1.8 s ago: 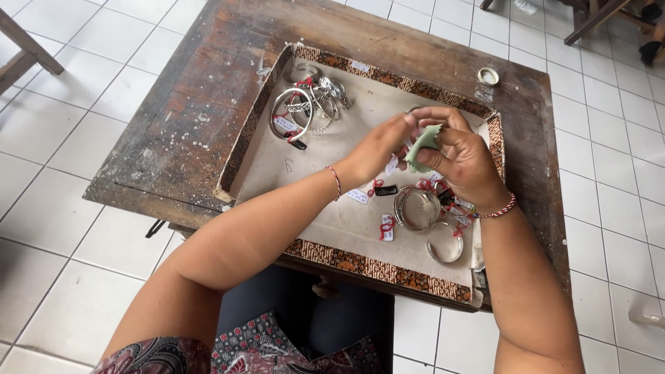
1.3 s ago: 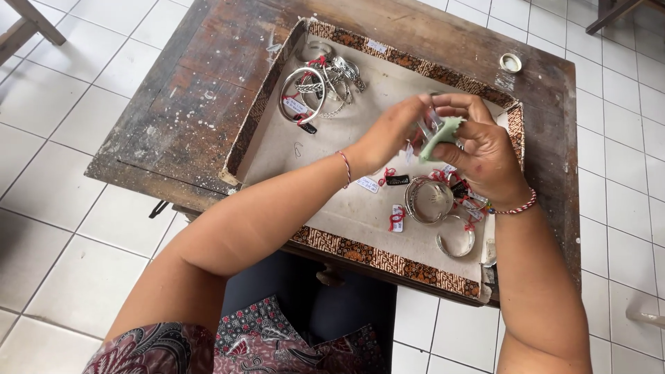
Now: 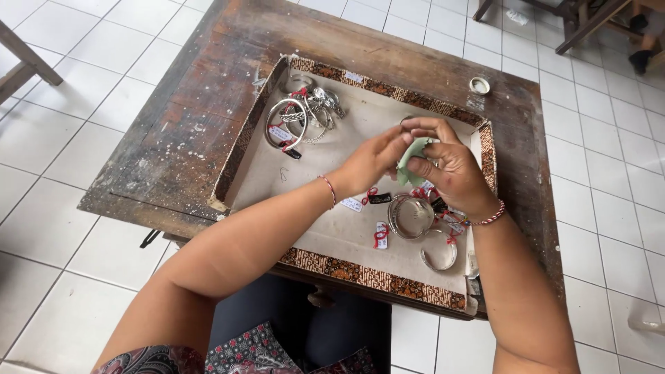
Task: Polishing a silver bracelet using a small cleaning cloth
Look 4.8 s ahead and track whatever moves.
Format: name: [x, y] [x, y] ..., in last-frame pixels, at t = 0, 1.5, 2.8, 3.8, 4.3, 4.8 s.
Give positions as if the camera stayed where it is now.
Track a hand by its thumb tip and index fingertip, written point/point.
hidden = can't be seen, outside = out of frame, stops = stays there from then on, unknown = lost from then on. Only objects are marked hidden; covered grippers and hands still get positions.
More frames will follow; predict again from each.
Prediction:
small green polishing cloth: [412, 159] [421, 146] [424, 143] [430, 147] [434, 139] [430, 148]
wide silver cuff bracelet with tags: hidden [407, 131] [406, 139] [417, 139] [422, 135] [412, 139]
left hand: [414, 135]/[417, 136] [411, 134]/[414, 143] [399, 115]/[410, 135] [412, 130]/[427, 126] [419, 133]/[434, 106] [419, 139]/[429, 131]
right hand: [405, 163]/[402, 163] [417, 153]/[412, 155] [417, 151]/[413, 150] [424, 149]/[424, 150] [431, 146]/[427, 144] [432, 145]/[427, 153]

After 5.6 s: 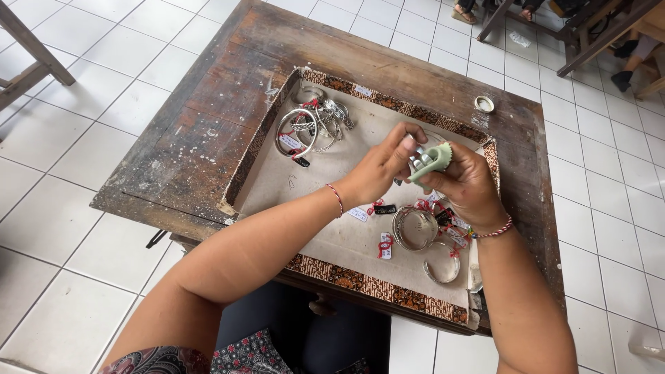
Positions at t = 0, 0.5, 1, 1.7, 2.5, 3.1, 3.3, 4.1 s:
wide silver cuff bracelet with tags: [418, 158] [418, 152] [419, 152] [419, 154] [417, 152] [415, 149] [416, 144] [410, 152]
left hand: [415, 140]/[428, 139] [416, 145]/[427, 141] [419, 150]/[428, 145] [418, 147]/[427, 145] [412, 141]/[426, 142] [411, 143]/[422, 145] [400, 126]/[418, 136] [409, 131]/[424, 135]
right hand: [418, 174]/[422, 163] [429, 170]/[431, 167] [430, 171]/[430, 169] [433, 163]/[431, 163] [428, 166]/[428, 160] [420, 168]/[425, 160] [422, 169]/[426, 156] [421, 175]/[422, 163]

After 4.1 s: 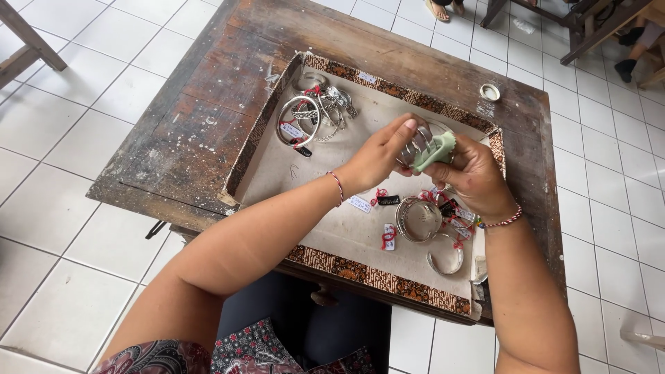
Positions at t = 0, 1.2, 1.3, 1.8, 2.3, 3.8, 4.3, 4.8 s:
small green polishing cloth: [436, 151] [438, 150] [437, 147] [432, 145] [442, 137] [424, 155] [453, 131] [431, 147]
wide silver cuff bracelet with tags: [415, 143] [424, 158] [425, 156] [420, 143] [415, 133] [408, 142] [418, 141] [415, 149]
left hand: [415, 121]/[429, 126] [427, 145]/[435, 133] [424, 136]/[432, 131] [424, 130]/[429, 133] [407, 108]/[421, 124] [408, 122]/[419, 130] [411, 116]/[425, 124] [416, 138]/[421, 135]
right hand: [426, 167]/[427, 154] [430, 152]/[429, 159] [434, 148]/[431, 153] [430, 149]/[428, 158] [447, 148]/[431, 147] [424, 162]/[429, 160] [447, 136]/[443, 135] [431, 148]/[436, 162]

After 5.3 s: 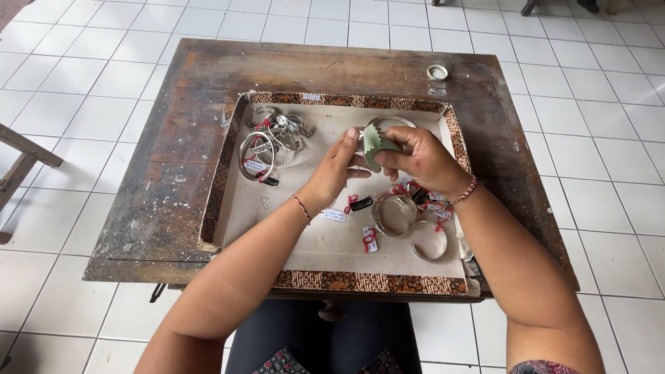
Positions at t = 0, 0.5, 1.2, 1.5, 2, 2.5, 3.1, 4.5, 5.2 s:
small green polishing cloth: [375, 146] [375, 148] [377, 150] [382, 137] [377, 148] [376, 158] [379, 159] [382, 162] [386, 150]
wide silver cuff bracelet with tags: [363, 141] [364, 157] [367, 146] [374, 155] [364, 149] [365, 163] [370, 168] hidden [375, 160]
left hand: [354, 130]/[369, 130] [365, 140]/[371, 134] [370, 142]/[377, 126] [365, 140]/[378, 137] [359, 133]/[373, 131] [368, 141]/[375, 140] [380, 147]/[385, 142] [373, 146]/[385, 138] [373, 139]/[387, 143]
right hand: [373, 156]/[380, 159] [376, 154]/[385, 161] [377, 159]/[386, 160] [385, 141]/[385, 155] [378, 154]/[376, 149] [374, 157]/[384, 165] [368, 159]/[383, 177] [371, 161]/[378, 166] [379, 142]/[372, 156]

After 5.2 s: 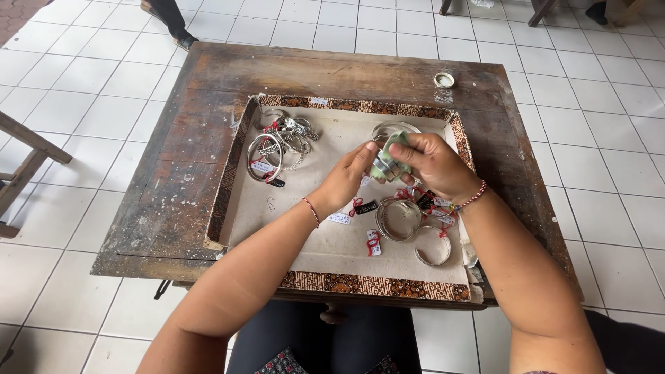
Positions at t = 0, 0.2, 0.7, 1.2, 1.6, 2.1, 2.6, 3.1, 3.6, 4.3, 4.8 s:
small green polishing cloth: [392, 154] [395, 146] [375, 167] [384, 162] [381, 166] [383, 161] [381, 160] [385, 161] [390, 157] [391, 155] [386, 157]
wide silver cuff bracelet with tags: [380, 164] [371, 152] [373, 148] [375, 153] [373, 158] [371, 145] [372, 154] [374, 150] stops
left hand: [379, 143]/[393, 147] [359, 131]/[378, 137] [371, 140]/[381, 143] [374, 142]/[390, 141] [375, 138]/[386, 129] [381, 143]/[384, 123] [370, 138]/[379, 132] [368, 139]/[379, 133] [363, 137]/[378, 133] stops
right hand: [385, 146]/[378, 159] [400, 144]/[394, 148] [381, 163]/[386, 170] [379, 157]/[391, 173] [376, 169]/[394, 171] [378, 161]/[380, 161] [383, 161]/[389, 167] [384, 162]/[392, 166] [388, 157]/[396, 165] [388, 161]/[392, 161] [383, 162]/[387, 155]

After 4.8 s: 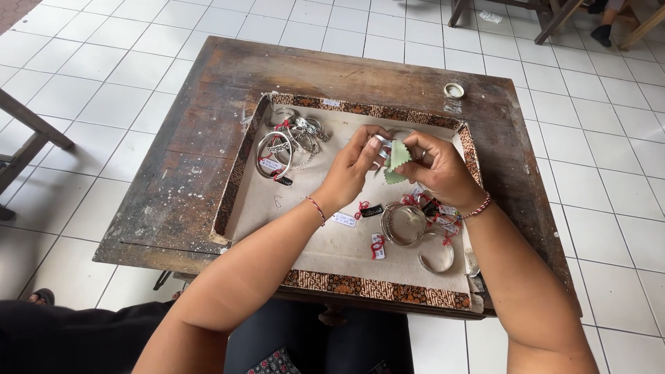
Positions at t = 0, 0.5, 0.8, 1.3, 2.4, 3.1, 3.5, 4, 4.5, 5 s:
left hand: [377, 138]/[389, 135] [379, 138]/[389, 132] [374, 138]/[391, 134] [378, 137]/[392, 129] [367, 129]/[387, 122] [375, 135]/[388, 131] [377, 137]/[386, 135] [377, 130]/[386, 127] [373, 134]/[382, 134] [385, 136]/[391, 130]

